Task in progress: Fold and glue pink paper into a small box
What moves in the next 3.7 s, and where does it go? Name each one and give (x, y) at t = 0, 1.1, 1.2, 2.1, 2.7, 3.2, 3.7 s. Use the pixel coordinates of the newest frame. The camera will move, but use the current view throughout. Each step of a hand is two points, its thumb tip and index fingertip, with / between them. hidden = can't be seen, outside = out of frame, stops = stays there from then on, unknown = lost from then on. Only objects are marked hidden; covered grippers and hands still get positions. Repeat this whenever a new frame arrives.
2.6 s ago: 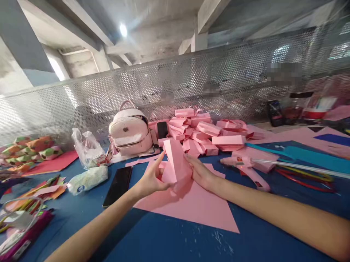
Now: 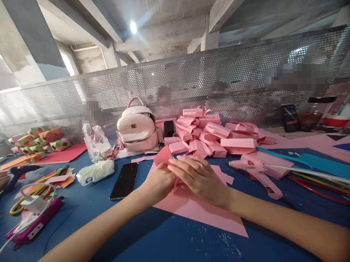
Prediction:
partly folded pink paper box: (168, 163) (175, 170) (174, 167) (179, 167) (179, 171) (181, 173) (182, 165)
right hand: (179, 178)/(170, 169) (187, 180)/(176, 186) unknown

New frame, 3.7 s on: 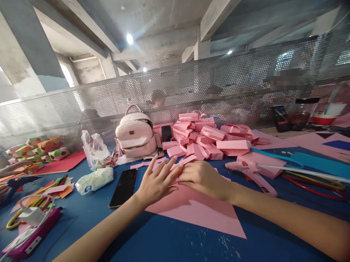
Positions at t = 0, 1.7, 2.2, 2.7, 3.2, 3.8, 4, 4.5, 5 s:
partly folded pink paper box: (179, 169) (177, 166) (175, 175) (179, 171) (168, 170) (161, 168) (161, 168) (176, 173) (182, 184)
left hand: (180, 188)/(182, 164) (173, 170)/(169, 156) (178, 185)/(179, 181) (174, 180)/(174, 184) (170, 173)/(173, 176) (176, 179)/(178, 177) (175, 178)/(178, 179) (178, 185)/(176, 193) (182, 194)/(183, 198)
right hand: (177, 180)/(174, 183) (181, 170)/(181, 172) (180, 175)/(183, 180) (181, 172)/(180, 176) (176, 179)/(173, 176) (177, 174)/(176, 175) (176, 174)/(177, 175) (177, 185)/(169, 178) (178, 182)/(181, 183)

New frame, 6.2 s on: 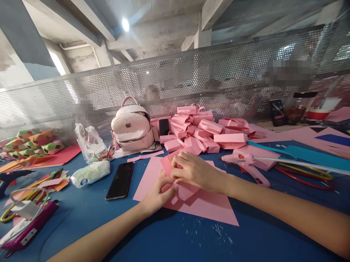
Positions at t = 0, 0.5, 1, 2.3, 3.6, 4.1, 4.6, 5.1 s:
partly folded pink paper box: (178, 178) (181, 169) (187, 168) (177, 170) stops
left hand: (179, 183)/(178, 192) (176, 186)/(178, 189) (176, 188)/(177, 192) (173, 181)/(182, 166) (174, 177)/(162, 155) (158, 164)/(157, 153) (152, 172)/(149, 156) (151, 171)/(153, 156)
right hand: (174, 175)/(178, 179) (175, 180)/(177, 181) (192, 183)/(174, 172) (177, 174)/(180, 180) (180, 181)/(180, 184) stops

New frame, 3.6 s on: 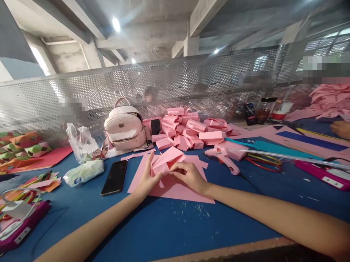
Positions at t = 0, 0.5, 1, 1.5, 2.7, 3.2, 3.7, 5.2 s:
left hand: (165, 169)/(154, 151) (150, 159)/(149, 150) (145, 168)/(142, 153) (144, 167)/(146, 153) (146, 164)/(151, 153) (162, 168)/(152, 151) (164, 168)/(154, 154) (162, 169)/(162, 156)

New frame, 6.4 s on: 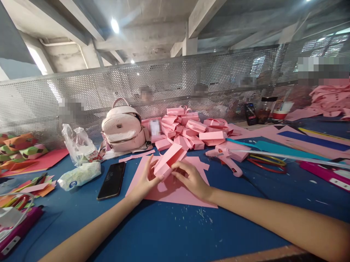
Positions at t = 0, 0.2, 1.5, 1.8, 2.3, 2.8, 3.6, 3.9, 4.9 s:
partly folded pink paper box: (170, 161) (169, 162) (173, 166) (172, 166) (171, 165) (172, 165) (173, 164) (170, 167) (169, 168)
left hand: (163, 172)/(154, 152) (164, 172)/(153, 151) (167, 178)/(171, 168) (165, 179)/(170, 170) (165, 178)/(170, 171) (163, 178)/(171, 173) (164, 178)/(170, 175) (162, 169)/(164, 174) (164, 174)/(165, 165)
right hand: (171, 171)/(170, 174) (171, 172)/(169, 173) (171, 175)/(170, 178) (170, 175)/(170, 177) (171, 173)/(171, 176) (171, 175)/(170, 176) (172, 173)/(170, 176) (174, 167)/(172, 169) (176, 162)/(174, 167)

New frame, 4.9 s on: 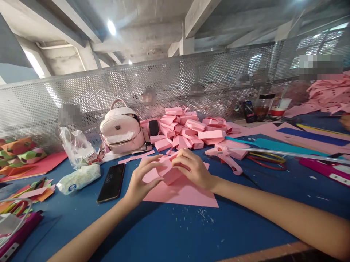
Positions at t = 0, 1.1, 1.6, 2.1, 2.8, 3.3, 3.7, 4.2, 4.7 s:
partly folded pink paper box: (168, 169) (166, 169) (165, 165) (165, 163) (166, 162) (168, 163) (166, 162) (163, 164) (162, 163)
pink hot glue gun: (224, 156) (224, 156) (224, 156) (224, 156) (224, 156) (223, 153) (208, 151) (183, 147) (183, 147)
left hand: (163, 175)/(164, 166) (169, 187)/(169, 163) (165, 181)/(164, 163) (161, 178)/(164, 162) (160, 175)/(159, 159) (156, 177)/(158, 161) stops
right hand: (174, 163)/(173, 167) (173, 170)/(169, 170) (174, 165)/(172, 164) (176, 164)/(172, 165) unknown

